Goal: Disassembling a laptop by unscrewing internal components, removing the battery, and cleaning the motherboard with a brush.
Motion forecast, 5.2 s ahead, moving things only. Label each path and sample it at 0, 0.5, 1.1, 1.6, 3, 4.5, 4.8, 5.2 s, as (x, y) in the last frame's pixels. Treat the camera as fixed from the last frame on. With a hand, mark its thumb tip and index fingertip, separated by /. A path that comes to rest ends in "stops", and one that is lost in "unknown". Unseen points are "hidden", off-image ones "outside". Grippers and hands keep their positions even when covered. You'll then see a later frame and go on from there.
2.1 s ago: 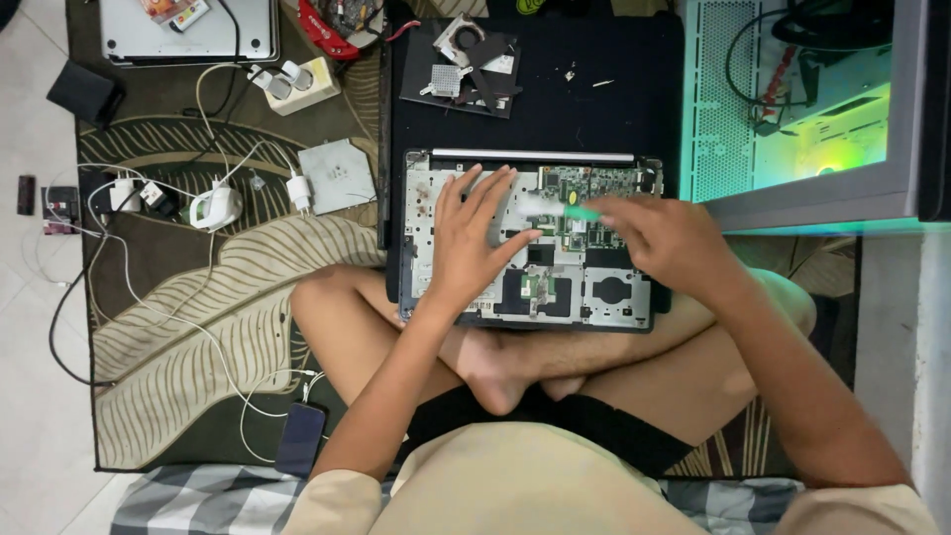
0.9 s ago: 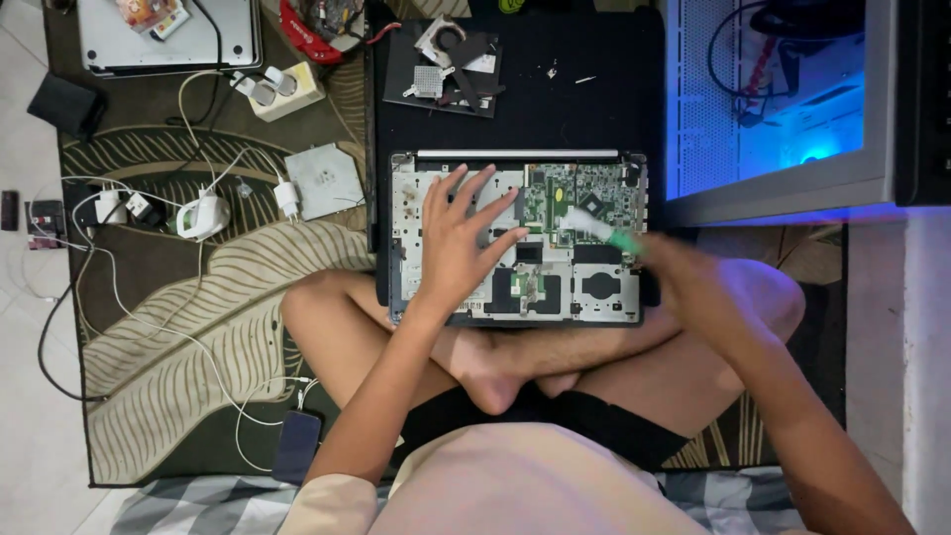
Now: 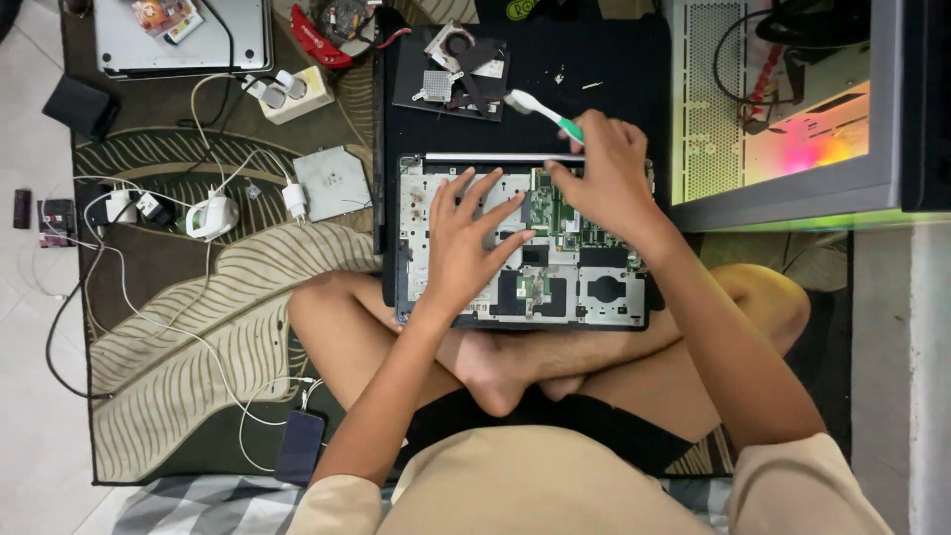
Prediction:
green and white toothbrush: (562, 123) (556, 131) (557, 130) (580, 132) (572, 139) (662, 204) (662, 271) (652, 266)
right hand: (554, 169)/(574, 153) (544, 182)/(564, 159) (548, 178)/(567, 159) (580, 143)/(596, 160) (556, 171)/(566, 153) (638, 209)/(640, 196) (636, 272)/(653, 260) (614, 272)/(643, 252)

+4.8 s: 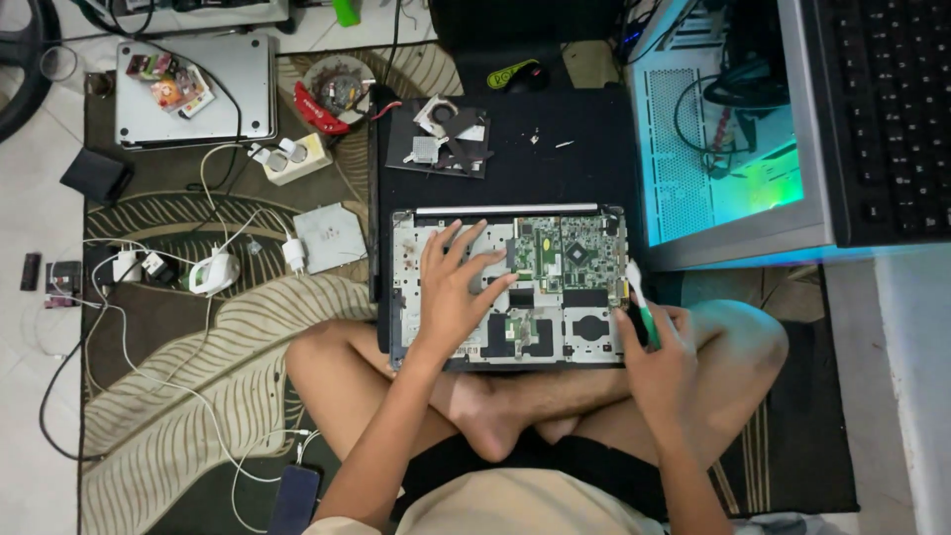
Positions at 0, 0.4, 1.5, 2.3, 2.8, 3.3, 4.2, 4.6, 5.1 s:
green and white toothbrush: (643, 309) (633, 304) (632, 276) (666, 110) (662, 97) (653, 114) (676, 223) (653, 216) (600, 284)
laptop motherboard: (571, 251) (569, 253) (596, 199) (637, 141) (629, 133) (618, 135) stops
left hand: (516, 276)/(504, 257) (517, 277)/(510, 256) (512, 270)/(509, 238) (505, 270)/(507, 246) (503, 268)/(508, 250) (504, 268)/(508, 252) (458, 256)/(491, 249) (427, 246)/(448, 239) (417, 267)/(423, 261)
right hand: (619, 311)/(635, 298) (598, 311)/(624, 292) (637, 237)/(634, 229) (676, 122)/(682, 127) (662, 118)/(675, 120) (656, 135)/(660, 133) (650, 235)/(658, 227) (638, 225)/(648, 219) (623, 313)/(610, 290)

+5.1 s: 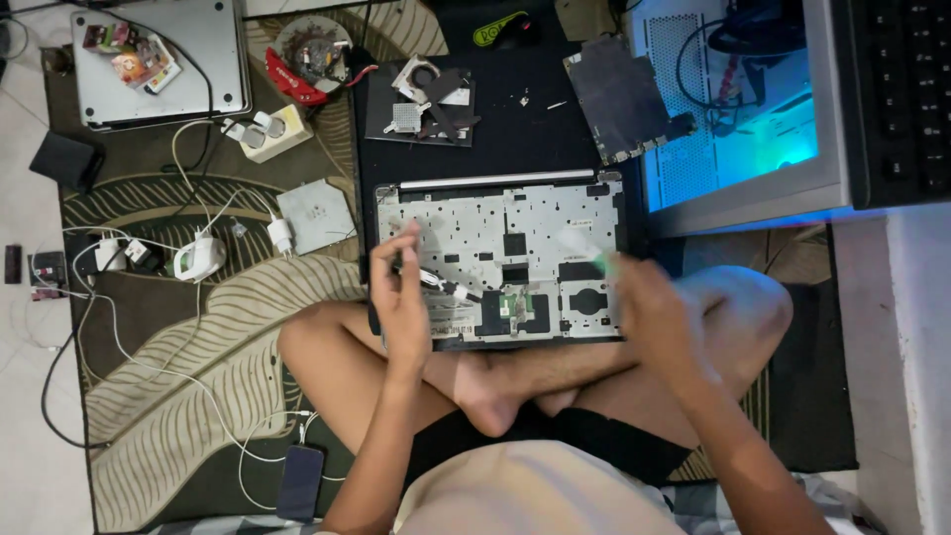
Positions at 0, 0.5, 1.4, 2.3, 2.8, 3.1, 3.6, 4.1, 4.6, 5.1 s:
green and white toothbrush: (599, 259) (620, 227) (455, 309) (664, 304) (683, 264) (646, 98) (643, 63) (661, 77) (512, 266) (435, 326)
black and white screwdriver: (441, 284) (448, 300) (346, 365) (385, 356) (392, 359) (392, 357) (389, 356) (391, 357) (393, 360) (366, 359)
left hand: (404, 250)/(410, 243) (475, 334)/(471, 283) (383, 342)/(370, 345) (406, 346)/(394, 345) (411, 349)/(399, 354) (412, 348)/(401, 355) (410, 350)/(395, 361) (413, 350)/(397, 357) (409, 354)/(402, 351) (379, 348)/(387, 352)
right hand: (623, 288)/(609, 264) (646, 263)/(625, 223) (494, 303)/(463, 298) (633, 322)/(663, 339) (650, 287)/(677, 289) (608, 140)/(647, 107) (651, 99)/(658, 81) (643, 123)/(664, 111) (548, 284)/(530, 260) (464, 314)/(441, 319)

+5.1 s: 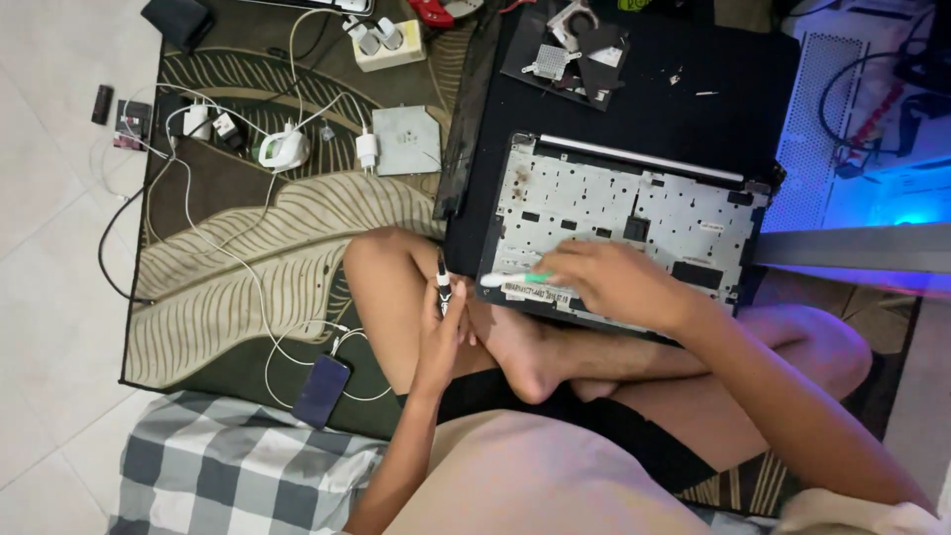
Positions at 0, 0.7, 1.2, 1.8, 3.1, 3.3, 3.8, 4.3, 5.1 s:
green and white toothbrush: (529, 278) (703, 202) (688, 254) (681, 326) (546, 263) (583, 252) (605, 259) stops
black and white screwdriver: (443, 291) (457, 295) (456, 292) (457, 293) (476, 355) (501, 340) (657, 345) (864, 204) (835, 170)
left hand: (460, 284)/(464, 291) (487, 288)/(469, 294) (488, 289)/(467, 292) (492, 288)/(469, 292) (479, 346)/(494, 356) (502, 320)/(522, 335) (658, 353)/(646, 338) (567, 239)/(567, 217) (579, 240)/(578, 214)
right hand: (558, 275)/(532, 273) (733, 220)/(720, 213) (714, 290)/(700, 276) (701, 376)/(693, 356) (581, 278)/(556, 260) (607, 275)/(595, 250) (650, 353)/(653, 332) (820, 204)/outside (800, 178)/(900, 151)

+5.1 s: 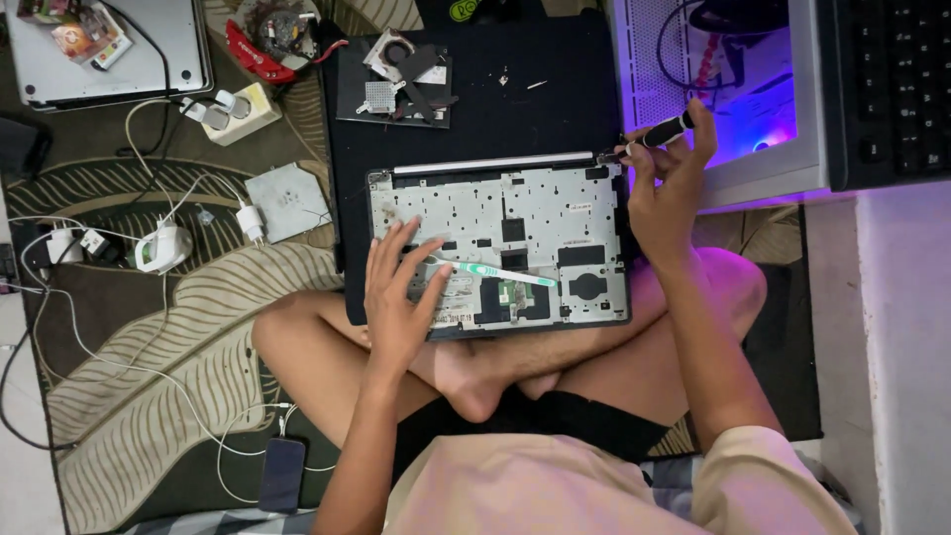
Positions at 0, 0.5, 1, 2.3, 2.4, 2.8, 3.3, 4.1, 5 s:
black and white screwdriver: (658, 134) (637, 142) (645, 137) (645, 129) stops
right hand: (636, 146)/(699, 105) (624, 159)/(669, 119) (621, 151)/(680, 108) (620, 144)/(676, 93) (621, 147)/(673, 91) (629, 149)/(674, 97) (618, 157)/(679, 99) (629, 143)/(684, 98) (613, 151)/(680, 96)

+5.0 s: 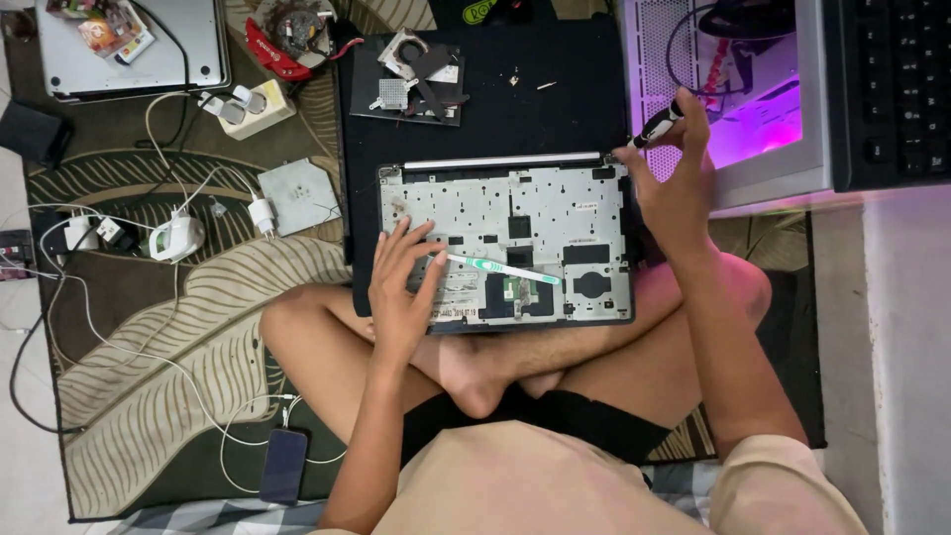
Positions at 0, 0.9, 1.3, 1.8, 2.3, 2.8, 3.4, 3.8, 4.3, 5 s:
black and white screwdriver: (655, 126) (677, 131) (679, 215) (655, 275) (731, 309) (722, 309) (504, 188) (394, 133) (390, 132) (382, 158)
left hand: (440, 258)/(448, 250) (434, 262)/(439, 245) (501, 277)/(509, 265) (564, 300)/(573, 308) (518, 126)/(518, 117) (499, 124)/(502, 106) (408, 262)/(401, 241) (407, 260)/(402, 225) stops
right hand: (620, 151)/(687, 97) (648, 145)/(715, 102) (634, 237)/(743, 187) (617, 299)/(704, 254) (702, 311)/(783, 298) (695, 310)/(772, 302) (458, 208)/(523, 156) (378, 160)/(392, 99) (378, 159)/(389, 100) (381, 170)/(371, 129)

